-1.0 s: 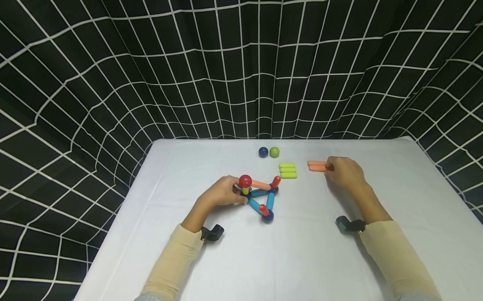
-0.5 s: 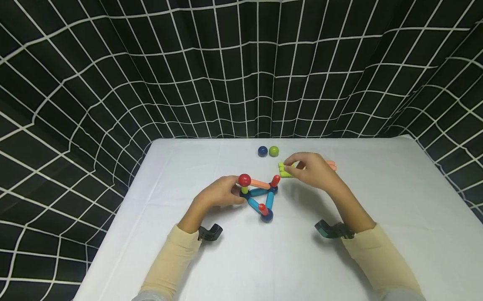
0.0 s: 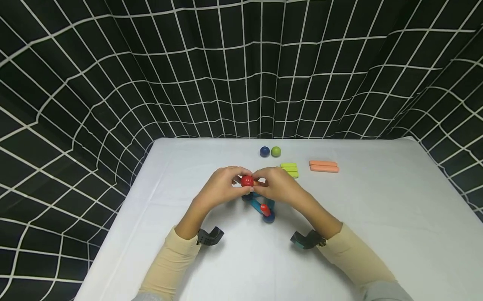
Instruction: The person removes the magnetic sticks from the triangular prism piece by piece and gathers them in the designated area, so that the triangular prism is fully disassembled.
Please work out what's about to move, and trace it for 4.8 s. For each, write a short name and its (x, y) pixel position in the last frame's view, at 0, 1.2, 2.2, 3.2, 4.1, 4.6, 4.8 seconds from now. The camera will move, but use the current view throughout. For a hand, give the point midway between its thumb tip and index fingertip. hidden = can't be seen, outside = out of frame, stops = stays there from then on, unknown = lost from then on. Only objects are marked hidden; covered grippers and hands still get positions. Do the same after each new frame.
long orange magnetic stick: (260, 184) (287, 194) (283, 194) (312, 189) (313, 173) stops
left hand: (257, 183) (257, 183) (252, 195) stops
right hand: (256, 185) (292, 198) (285, 193) (313, 189) (320, 174) (284, 172) (261, 180)

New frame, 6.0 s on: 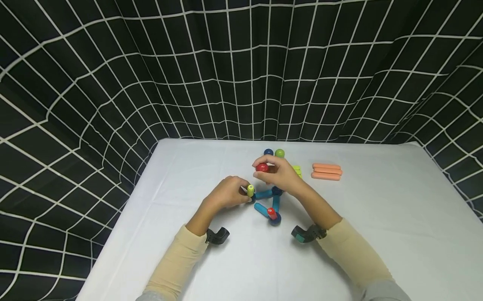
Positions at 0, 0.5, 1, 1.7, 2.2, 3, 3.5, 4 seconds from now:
red magnetic ball: (262, 169) (293, 149) (294, 153) stops
red magnetic stick: (288, 185) (288, 185) (288, 185) (288, 185) (288, 185) (285, 188) (287, 186) (278, 187)
right hand: (259, 170) (295, 149) (296, 152) (294, 152) (295, 154) (289, 190) (290, 190) (275, 191)

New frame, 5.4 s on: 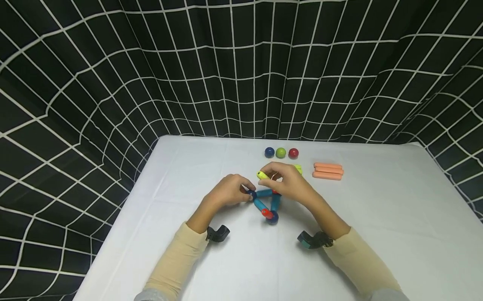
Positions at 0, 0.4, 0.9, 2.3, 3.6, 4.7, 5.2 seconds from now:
lime green magnetic stick: (263, 176) (281, 175) (292, 182) hidden (293, 180) stops
red magnetic stick: (276, 192) (276, 192) (276, 192) (277, 185) (294, 184) stops
right hand: (265, 179) (280, 177) (296, 184) (279, 190) (302, 189) (301, 188) (285, 197)

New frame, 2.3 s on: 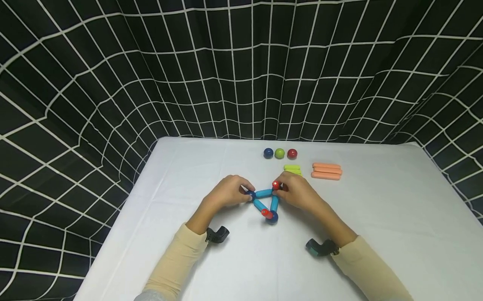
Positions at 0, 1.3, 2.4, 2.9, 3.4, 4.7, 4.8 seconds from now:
red magnetic stick: (276, 186) (293, 184) stops
red magnetic stick: (267, 214) (267, 214) (267, 214) (267, 214) (277, 211) (301, 213) (301, 213)
right hand: (278, 191) (301, 189) (300, 188) (284, 198) (278, 217) (292, 199) (296, 199)

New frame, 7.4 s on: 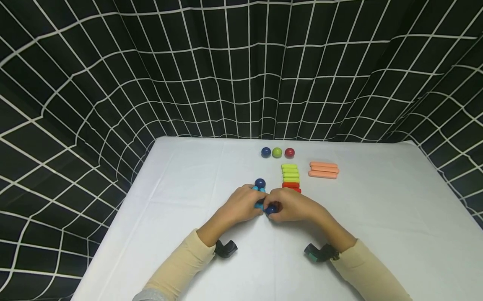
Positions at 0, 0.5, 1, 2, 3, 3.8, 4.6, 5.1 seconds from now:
dark blue magnetic ball: (272, 210) (278, 191) (276, 178) (256, 152) stops
dark blue magnetic ball: (260, 183) (260, 183) (260, 184) (259, 183) (262, 185) (268, 195) (268, 194) (286, 201)
light blue magnetic stick: (263, 191) (265, 198) (265, 197) (265, 198) (266, 200) (262, 202) stops
right hand: (273, 214) (279, 194) (279, 180) (259, 152) (258, 163) (267, 200) (266, 199) (282, 189)

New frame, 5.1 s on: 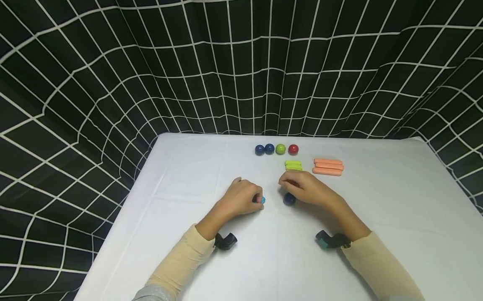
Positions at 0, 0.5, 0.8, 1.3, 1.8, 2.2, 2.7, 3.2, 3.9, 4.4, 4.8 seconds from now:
dark blue magnetic ball: (289, 199) (284, 195) (283, 196) (282, 191) (276, 178) (263, 159) (250, 150) stops
right hand: (285, 187) (287, 199) (286, 200) (283, 195) (278, 181) (266, 161) (253, 150) (252, 149) (253, 149) (262, 173) (261, 209)

